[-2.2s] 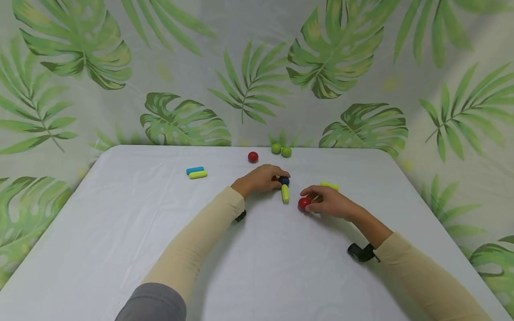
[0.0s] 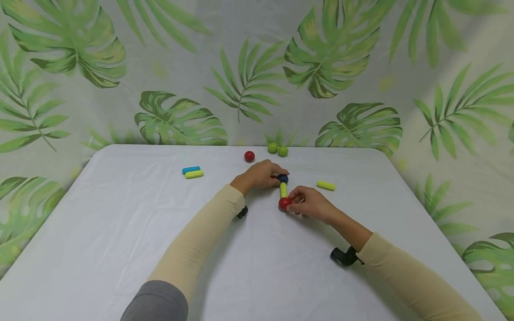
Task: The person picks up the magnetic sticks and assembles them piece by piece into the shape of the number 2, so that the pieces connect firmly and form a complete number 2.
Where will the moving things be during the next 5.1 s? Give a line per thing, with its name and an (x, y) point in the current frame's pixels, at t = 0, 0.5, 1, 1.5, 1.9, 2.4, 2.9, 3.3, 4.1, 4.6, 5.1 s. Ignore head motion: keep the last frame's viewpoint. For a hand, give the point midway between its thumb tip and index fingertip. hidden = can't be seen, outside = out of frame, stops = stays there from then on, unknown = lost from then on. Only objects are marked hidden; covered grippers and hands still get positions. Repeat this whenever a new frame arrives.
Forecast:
yellow magnetic stick: (194, 174) (194, 174) (194, 174) (194, 174) (194, 174) (196, 176) (201, 179) (201, 181) (201, 181) (224, 184) (247, 198)
left hand: (287, 178) (258, 171) (228, 181) (189, 168) (192, 172) (198, 177) (204, 180) (205, 180) (206, 181) (227, 184) (249, 198)

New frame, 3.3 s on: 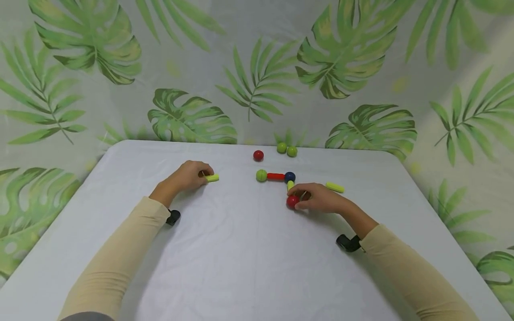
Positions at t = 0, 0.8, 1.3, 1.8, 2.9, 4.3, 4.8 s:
yellow magnetic stick: (210, 178) (210, 178) (232, 182) (255, 197) (275, 203) (279, 202) (280, 201)
left hand: (214, 178) (215, 178) (236, 182) (257, 197) (278, 203) (283, 201) (282, 200)

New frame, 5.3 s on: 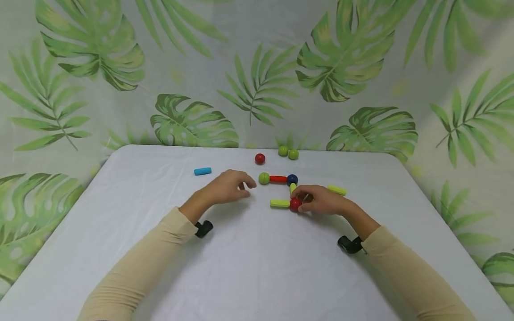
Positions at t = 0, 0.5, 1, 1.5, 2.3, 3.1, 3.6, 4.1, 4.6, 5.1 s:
red magnetic ball: (260, 159) (260, 159) (260, 159) (260, 159) (260, 159) (259, 161) (256, 163) (249, 164) (234, 196) (239, 201)
left hand: (256, 190) (186, 176) (188, 174) (208, 163) (255, 155) (264, 160) (263, 162) (256, 163) (239, 195) (244, 200)

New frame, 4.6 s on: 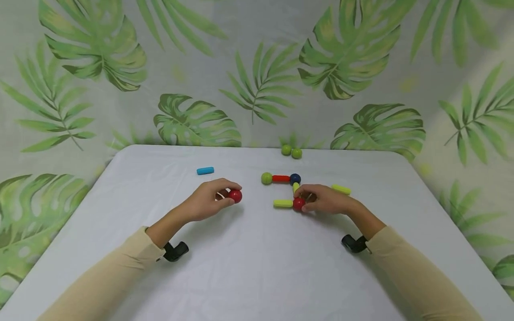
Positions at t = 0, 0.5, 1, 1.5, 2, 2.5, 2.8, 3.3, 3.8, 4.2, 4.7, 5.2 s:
red magnetic ball: (235, 196) (241, 201) (253, 202) (259, 201) (263, 202) stops
left hand: (241, 194) (246, 199) (258, 201) (263, 201) (269, 200) (271, 200) (271, 200) (272, 200) (266, 198) (233, 191) (220, 188) (214, 183)

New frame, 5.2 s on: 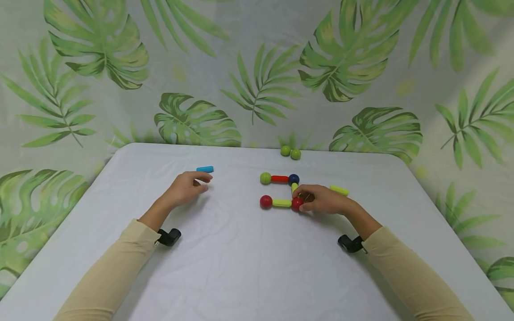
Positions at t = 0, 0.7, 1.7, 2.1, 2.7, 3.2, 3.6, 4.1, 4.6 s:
light blue magnetic stick: (205, 169) (205, 169) (206, 171) (205, 176) (221, 205) (236, 212) (247, 222) (252, 222) (259, 220)
left hand: (214, 182) (211, 166) (211, 172) (212, 177) (227, 207) (242, 211) (253, 219) (258, 219) (263, 216)

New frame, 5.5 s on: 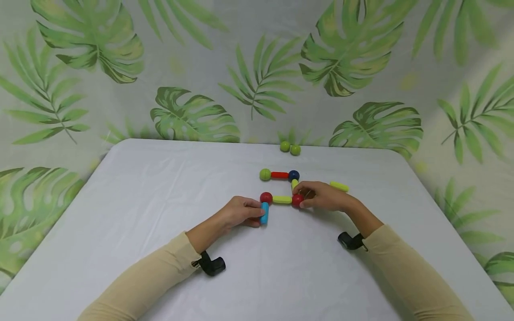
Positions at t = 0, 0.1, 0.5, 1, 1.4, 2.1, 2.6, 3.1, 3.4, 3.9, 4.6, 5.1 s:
left hand: (269, 210) (270, 209) (270, 209) (270, 210) (270, 211) (262, 195) (270, 200) stops
right hand: (299, 200) (299, 200) (299, 200) (299, 200) (298, 200) (299, 200) (299, 200) (299, 200) (299, 199) (325, 183) (340, 180) (320, 164)

